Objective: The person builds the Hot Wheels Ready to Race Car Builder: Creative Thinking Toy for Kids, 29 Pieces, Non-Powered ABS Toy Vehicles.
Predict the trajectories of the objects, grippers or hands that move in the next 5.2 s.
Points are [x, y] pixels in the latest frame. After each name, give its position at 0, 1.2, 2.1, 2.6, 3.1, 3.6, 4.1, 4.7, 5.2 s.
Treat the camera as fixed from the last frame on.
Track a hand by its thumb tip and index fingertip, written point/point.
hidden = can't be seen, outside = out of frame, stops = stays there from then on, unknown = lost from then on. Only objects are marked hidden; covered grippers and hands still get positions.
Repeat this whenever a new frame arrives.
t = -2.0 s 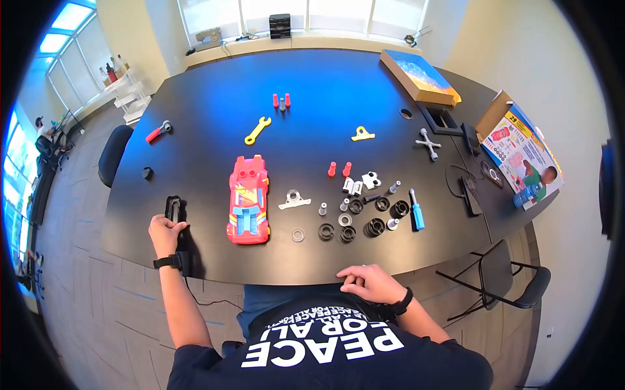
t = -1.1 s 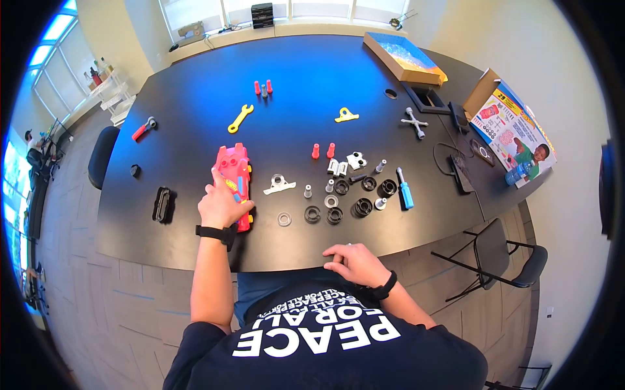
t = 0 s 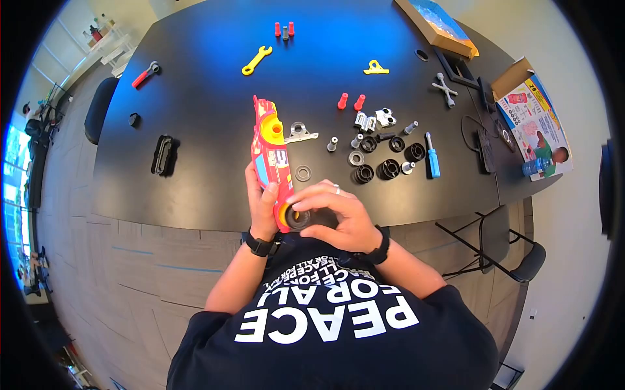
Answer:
gray ring hubcap: [356, 158] [352, 161] [300, 219] [294, 219] [296, 219] [293, 221] [295, 220] [303, 219] [304, 220]
gray screw: [356, 141] [356, 141] [356, 141] [356, 141] [356, 141] [356, 141] [358, 139] [313, 224] [309, 223]
left hand: [269, 177]/[265, 152] [266, 189]/[261, 159] [275, 188]/[258, 155] [274, 189]/[258, 156] [274, 189]/[258, 156] [269, 190]/[258, 159] [271, 190]/[258, 160] [284, 191]/[259, 156] [286, 194]/[258, 156]
right hand: [302, 232]/[293, 200] [347, 166]/[352, 152] [304, 217]/[302, 208] [300, 222]/[297, 202] [299, 229]/[295, 204] [411, 175]/[410, 164] [356, 158]/[352, 141] [317, 227]/[307, 217] [419, 157]/[431, 149]

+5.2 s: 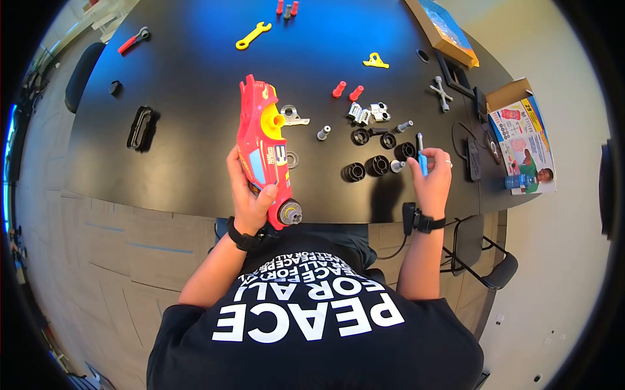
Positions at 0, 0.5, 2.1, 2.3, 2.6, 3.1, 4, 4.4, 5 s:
blue-handled screwdriver: [422, 157] [392, 167] [336, 218] [336, 218] [335, 218] [334, 214] [335, 217] stops
right hand: [411, 157]/[424, 151] [406, 177]/[406, 162] [337, 239]/[341, 202] [337, 242]/[336, 206] [337, 236]/[337, 196] [337, 236]/[337, 192] [336, 233]/[341, 193] [336, 244]/[334, 209] [342, 239]/[352, 211]

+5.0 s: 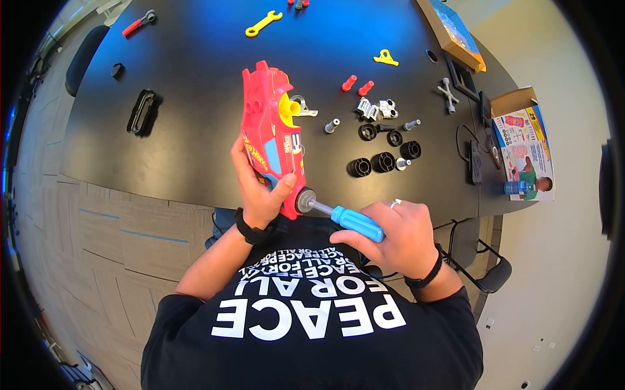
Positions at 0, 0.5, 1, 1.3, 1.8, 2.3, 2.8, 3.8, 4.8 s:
red toy car body: [273, 140] [274, 140] [274, 140] [272, 140] [279, 153] [283, 159] [287, 165] [286, 162] [281, 161]
small black wheel: [305, 201] [304, 201] [304, 201] [304, 201] [288, 221] [285, 227] [282, 234] [279, 231] [277, 230]
gray ring hubcap: [306, 201] [306, 201] [306, 201] [306, 201] [290, 222] [287, 229] [283, 236] [279, 233] [278, 231]
gray screw: [309, 202] [308, 202] [308, 202] [308, 202] [291, 223] [287, 230] [284, 238] [279, 235] [279, 233]
blue-handled screwdriver: [344, 216] [346, 214] [346, 216] [351, 214] [394, 176] [406, 161] [360, 166] [386, 174] [375, 137]
large black wheel: [383, 162] [383, 162] [383, 162] [383, 162] [384, 163] [391, 149] [322, 150] [308, 142] [301, 138]
left hand: [294, 171]/[250, 128] [295, 171]/[250, 128] [294, 172]/[251, 128] [292, 172]/[248, 128] [278, 192]/[261, 136] unknown
right hand: [349, 234]/[360, 207] [342, 229]/[350, 207] [342, 230]/[347, 205] [354, 223]/[358, 204] [386, 173]/[399, 163] [379, 161]/[389, 135] [318, 173]/[329, 146] [362, 173]/[378, 152] [363, 138]/[369, 134]

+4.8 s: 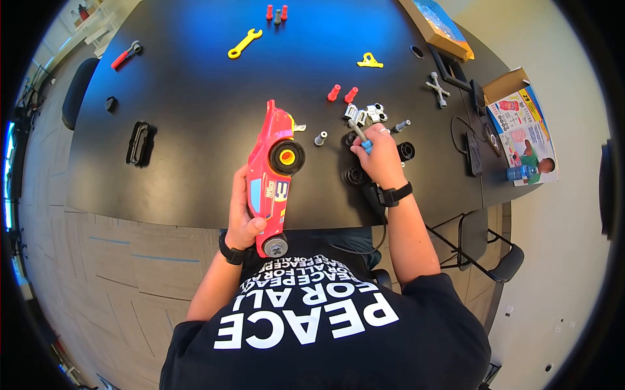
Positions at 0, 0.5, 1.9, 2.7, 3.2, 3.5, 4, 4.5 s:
blue-handled screwdriver: [365, 143] [380, 147] [371, 154] [333, 149] [320, 154] [329, 148] [318, 159] [325, 161]
black spoked wheel rim: [351, 140] [337, 144] [326, 163] [296, 161] [296, 160] [297, 159] [293, 158] [292, 156]
right hand: [354, 146]/[359, 141] [359, 138]/[360, 138] [333, 157]/[332, 143] [309, 149]/[307, 139] [304, 153]/[302, 143] [310, 144]/[303, 136] [298, 162]/[293, 145] [289, 175]/[284, 137]

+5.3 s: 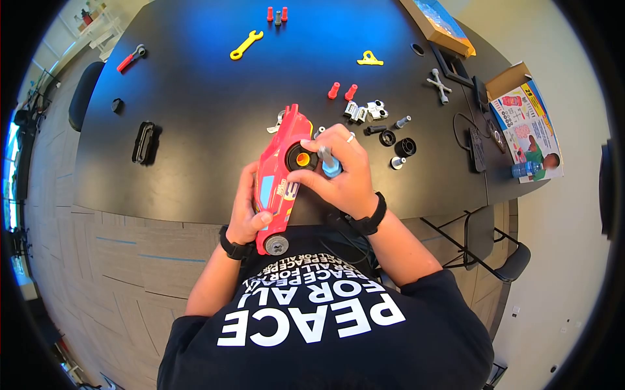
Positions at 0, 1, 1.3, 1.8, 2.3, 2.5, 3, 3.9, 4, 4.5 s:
red toy car body: [281, 179] [277, 178] [276, 179] [276, 179] [277, 179] [277, 178] [265, 171] [278, 172] [285, 176] [284, 171]
small black wheel: [275, 244] [272, 244] [272, 244] [272, 244] [272, 244] [271, 244] [264, 235] [286, 236] [293, 239] [301, 230]
gray ring hubcap: [276, 246] [273, 245] [273, 245] [273, 245] [273, 246] [272, 246] [265, 237] [287, 237] [294, 240] [303, 231]
gray screw: [277, 247] [273, 247] [273, 247] [273, 247] [273, 247] [272, 247] [265, 239] [288, 239] [296, 241] [305, 232]
blue-handled screwdriver: [331, 165] [335, 166] [333, 168] [335, 164] [334, 167] [335, 168] [410, 153] [364, 149] [351, 153] [375, 159]
large black wheel: [302, 159] [294, 158] [293, 157] [292, 156] [293, 156] [293, 157] [277, 144] [295, 148] [305, 155] [308, 144]
black spoked wheel rim: [303, 159] [294, 157] [294, 157] [293, 156] [293, 156] [294, 157] [277, 144] [297, 148] [307, 155] [310, 144]
black screw: [375, 130] [375, 130] [375, 130] [375, 130] [375, 130] [375, 130] [375, 130] [318, 152] [314, 157] [317, 144]
right hand: [290, 175]/[309, 147] [295, 174]/[296, 134] [295, 174]/[295, 140] [296, 171]/[301, 139] [295, 173]/[296, 143] [296, 174]/[301, 139] [391, 144]/[395, 138] [335, 147]/[324, 142] [320, 152]/[317, 147] [371, 170]/[371, 137]

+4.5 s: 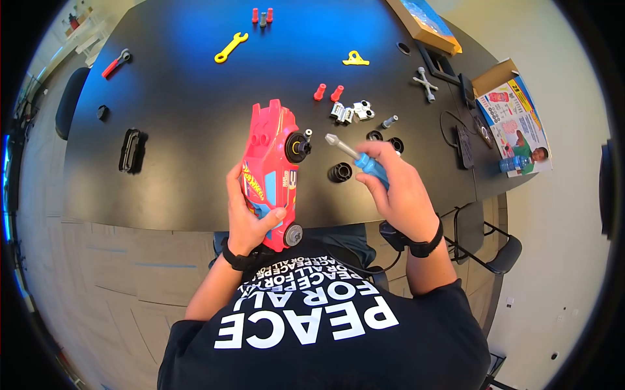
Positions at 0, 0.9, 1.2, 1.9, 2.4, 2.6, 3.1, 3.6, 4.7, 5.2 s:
red toy car body: [272, 175] [287, 176] [290, 177] [292, 176] [293, 177] [292, 178] [293, 177] [293, 178] [301, 213] [267, 189]
small black wheel: [292, 235] [305, 233] [306, 234] hidden hidden hidden hidden hidden hidden hidden
gray ring hubcap: [294, 235] [308, 233] [309, 234] [309, 235] [308, 235] [308, 235] [309, 235] [308, 236] hidden hidden
gray screw: [296, 236] [311, 234] [312, 234] [312, 235] [312, 235] [312, 236] [311, 236] [312, 237] hidden hidden
blue-handled screwdriver: [363, 161] [365, 162] [365, 167] [366, 171] [365, 172] [365, 172] [365, 173] [363, 173] hidden hidden
large black wheel: [295, 147] [318, 154] [323, 157] [324, 159] [325, 160] [325, 160] [325, 160] [325, 160] hidden hidden
black spoked wheel rim: [298, 147] [320, 154] [324, 157] [326, 159] [327, 160] [327, 160] [327, 160] [327, 160] hidden hidden
black screw: [305, 147] [324, 156] [327, 158] [330, 160] [330, 161] [330, 161] [329, 161] [329, 161] hidden hidden
left hand: [286, 205]/[246, 157] [307, 212]/[258, 157] [309, 212]/[260, 157] [309, 214]/[261, 157] [310, 215]/[261, 158] [309, 215]/[261, 158] [309, 215]/[262, 158] [309, 215]/[261, 157] [269, 251]/[264, 202] [247, 228]/[229, 190]
right hand: [360, 172]/[359, 139] [363, 170]/[373, 153] [359, 170]/[370, 154] [358, 171]/[373, 133] [357, 170]/[372, 133] [357, 170]/[370, 138] [355, 171]/[360, 152] [351, 182]/[359, 166] [352, 202]/[364, 178] [339, 187]/[343, 156]

